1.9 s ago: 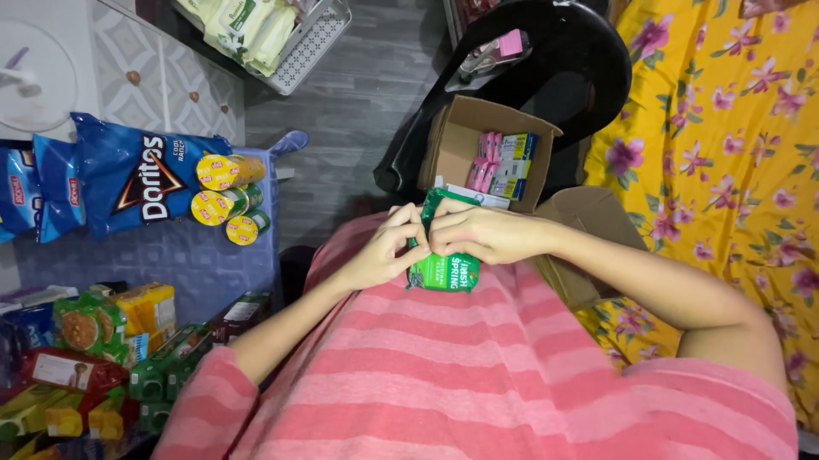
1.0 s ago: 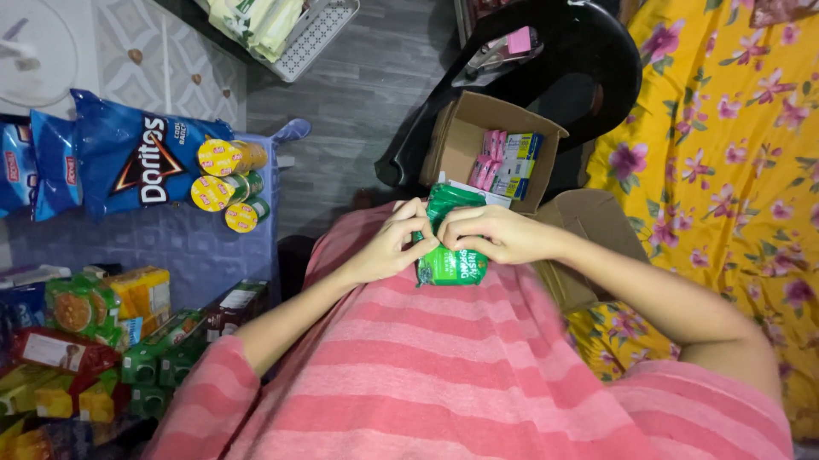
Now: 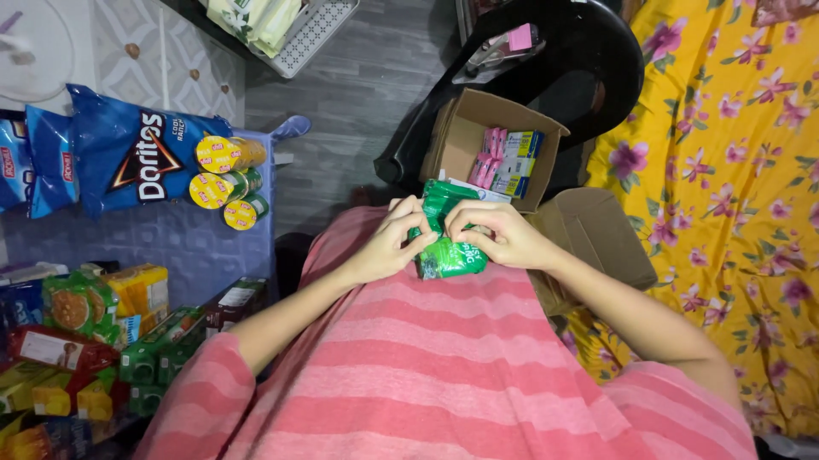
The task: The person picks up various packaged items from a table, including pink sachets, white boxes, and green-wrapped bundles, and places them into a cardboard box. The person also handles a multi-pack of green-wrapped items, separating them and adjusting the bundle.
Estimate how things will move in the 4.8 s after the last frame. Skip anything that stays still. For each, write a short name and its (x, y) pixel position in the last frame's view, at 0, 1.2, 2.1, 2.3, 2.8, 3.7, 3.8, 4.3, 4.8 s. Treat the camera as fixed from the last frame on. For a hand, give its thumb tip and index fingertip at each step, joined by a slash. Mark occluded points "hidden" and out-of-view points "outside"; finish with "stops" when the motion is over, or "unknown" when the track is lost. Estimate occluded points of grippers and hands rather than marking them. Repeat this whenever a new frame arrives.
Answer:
green Irish Spring soap multipack: (450, 233) (451, 239) (449, 233) (450, 232) (450, 229) (464, 189) (469, 184) (438, 232) (431, 248)
left hand: (435, 239)/(424, 237) (443, 276)/(434, 251) (448, 273)/(444, 249) (448, 274)/(445, 250) (455, 284)/(449, 254) (460, 253)/(466, 204) (456, 254)/(465, 211) (443, 227)/(433, 187) (436, 230)/(424, 194)
right hand: (455, 239)/(457, 238) (460, 260)/(454, 262) (467, 281)/(461, 269) (466, 279)/(459, 269) (482, 284)/(468, 279) (503, 207)/(480, 155) (523, 207)/(484, 149) (499, 185)/(456, 157) (462, 242)/(446, 185)

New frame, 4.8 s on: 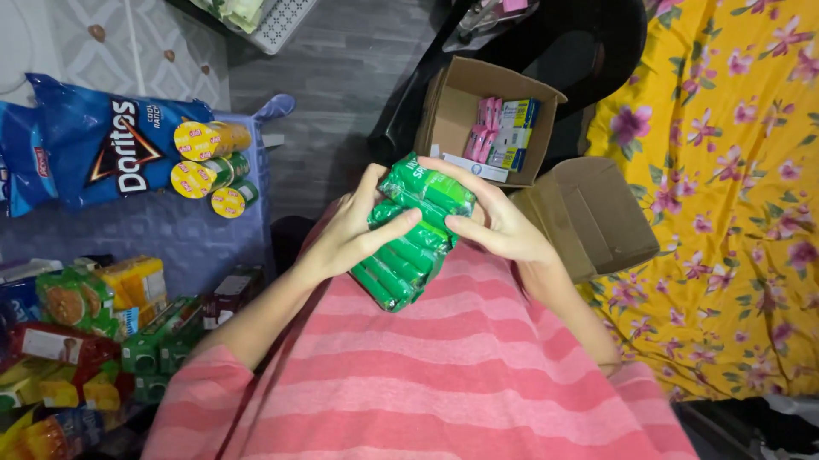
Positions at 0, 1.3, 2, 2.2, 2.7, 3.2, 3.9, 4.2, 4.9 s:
green Irish Spring soap multipack: (411, 234) (428, 232) (426, 232) (425, 231) (423, 231) (422, 232) stops
left hand: (415, 215)/(402, 176) (457, 244)/(426, 169) (457, 233)/(441, 182) (454, 232)/(441, 187) (449, 230)/(444, 194) (450, 228)/(445, 199) (447, 226)/(443, 196) (445, 228)/(443, 196) (442, 228)/(442, 206)
right hand: (443, 226)/(424, 165) (448, 227)/(443, 160) (459, 200)/(440, 164) (459, 198)/(440, 164) (453, 218)/(438, 168) (450, 198)/(433, 166) (448, 193)/(433, 165) (449, 193)/(435, 166) (453, 181)/(430, 168)

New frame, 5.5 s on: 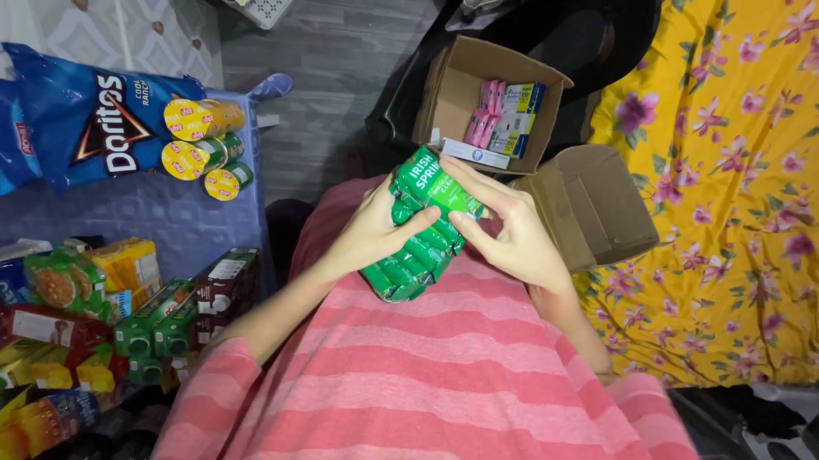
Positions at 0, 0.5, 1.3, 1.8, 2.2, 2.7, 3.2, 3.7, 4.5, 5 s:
green Irish Spring soap multipack: (417, 225) (414, 228) (419, 213) (416, 210) (417, 208) (412, 211) (410, 191) (409, 205) (424, 204) (424, 203)
left hand: (436, 211)/(431, 165) (426, 205)/(427, 164) (418, 182)/(411, 153) (403, 160)/(407, 157) (408, 158)/(407, 156) (404, 161)/(399, 155) (365, 182)/(378, 174) (401, 150)/(427, 143) (431, 153)/(442, 151) (431, 149)/(447, 152)
right hand: (454, 217)/(446, 162) (454, 226)/(442, 170) (451, 235)/(453, 144) (454, 192)/(451, 140) (471, 173)/(456, 131) (452, 176)/(460, 158) (414, 178)/(422, 168) (421, 186)/(426, 182) (433, 180)/(437, 176) (434, 182)/(439, 177)

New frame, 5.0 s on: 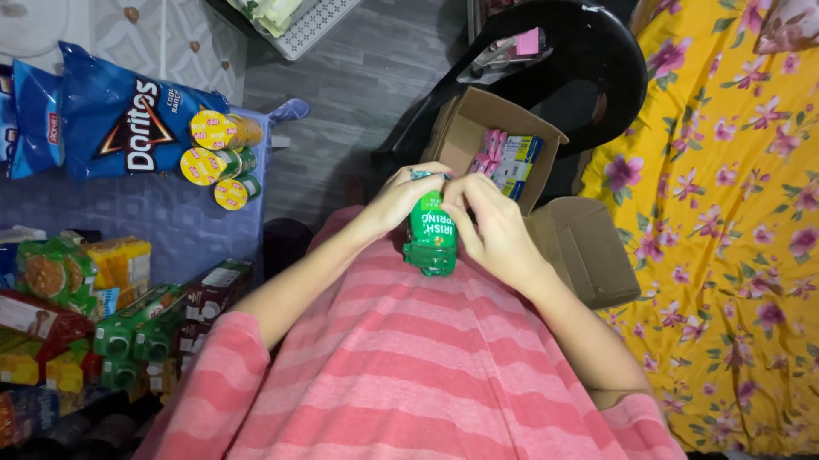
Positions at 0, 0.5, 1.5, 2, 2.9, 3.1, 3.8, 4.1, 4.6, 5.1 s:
green Irish Spring soap multipack: (431, 226) (436, 230) (429, 230) (424, 227) (436, 229) (445, 220) (429, 244) (438, 244) (443, 246) (446, 246)
left hand: (441, 180)/(455, 185) (446, 179)/(457, 185) (427, 172)/(443, 192) (416, 178)/(438, 195) (414, 202)/(439, 179) (421, 224)/(428, 170) (455, 189)/(463, 182) (462, 214)/(468, 198) (461, 210)/(468, 199) (477, 230)/(476, 213)
right hand: (445, 205)/(450, 201) (449, 202)/(457, 203) (491, 204)/(486, 210) (493, 223)/(492, 229) (447, 246)/(455, 171) (455, 233)/(451, 170) (441, 236)/(466, 227) (477, 222)/(489, 232) (501, 216)/(511, 229) (514, 208)/(510, 221)

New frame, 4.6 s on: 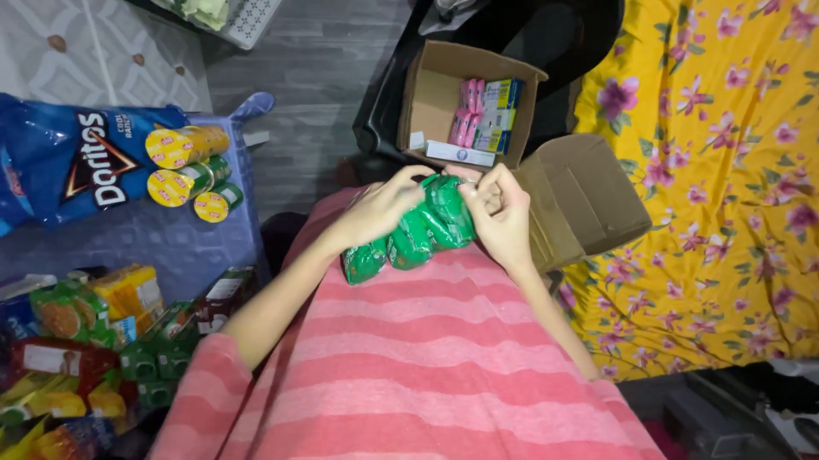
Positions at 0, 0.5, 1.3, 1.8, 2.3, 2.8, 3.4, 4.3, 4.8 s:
green Irish Spring soap multipack: (411, 229) (413, 228) (442, 237) (462, 251) (476, 254) (489, 261) (503, 262) (464, 231) (462, 217)
strip of clear tape: hidden (466, 193) (507, 210) (528, 231) (598, 254) (559, 266) hidden hidden hidden
left hand: (420, 187)/(430, 171) (442, 205)/(441, 186) (477, 217)/(470, 207) (494, 234)/(489, 224) (505, 241)/(505, 229) (519, 251)/(518, 240) (532, 250)/(527, 246) (461, 208)/(457, 196) (435, 206)/(453, 187)
right hand: (466, 185)/(479, 197) (478, 174)/(477, 188) (531, 195)/(524, 205) (570, 214)/(557, 215) (622, 260)/(616, 265) (557, 257)/(571, 258) (558, 287)/(596, 283) (510, 217)/(483, 197) (555, 193)/(519, 171)

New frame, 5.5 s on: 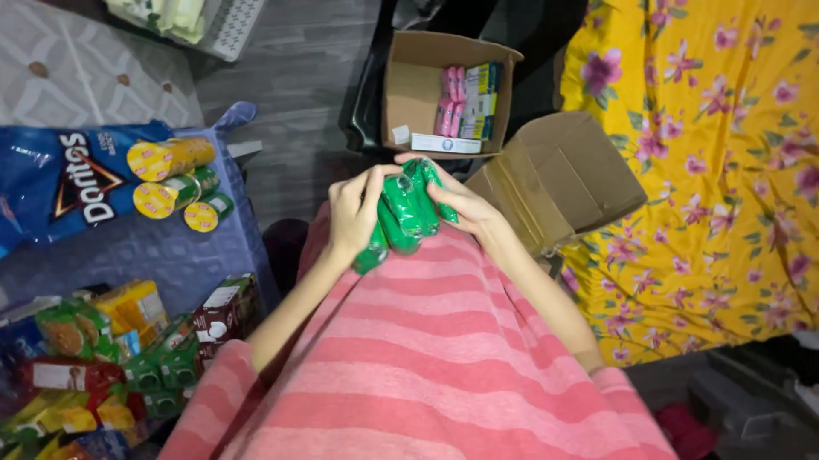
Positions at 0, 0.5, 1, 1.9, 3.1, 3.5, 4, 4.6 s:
green Irish Spring soap multipack: (406, 211) (377, 205) (437, 158) (363, 154) (371, 221) (374, 219) (372, 217) (352, 238)
left hand: (377, 171)/(394, 167) (339, 205)/(336, 179) (382, 196)/(378, 130) (302, 115)/(345, 98) (386, 156)/(408, 175) (384, 159)/(408, 177) (322, 162)/(352, 180) (363, 180)/(375, 182)
right hand: (430, 187)/(404, 161) (406, 171)/(371, 154) (492, 136)/(454, 120) (432, 152)/(387, 147) (448, 207)/(447, 206) (397, 198)/(383, 163) (410, 162)/(380, 172) (403, 210)/(384, 192)

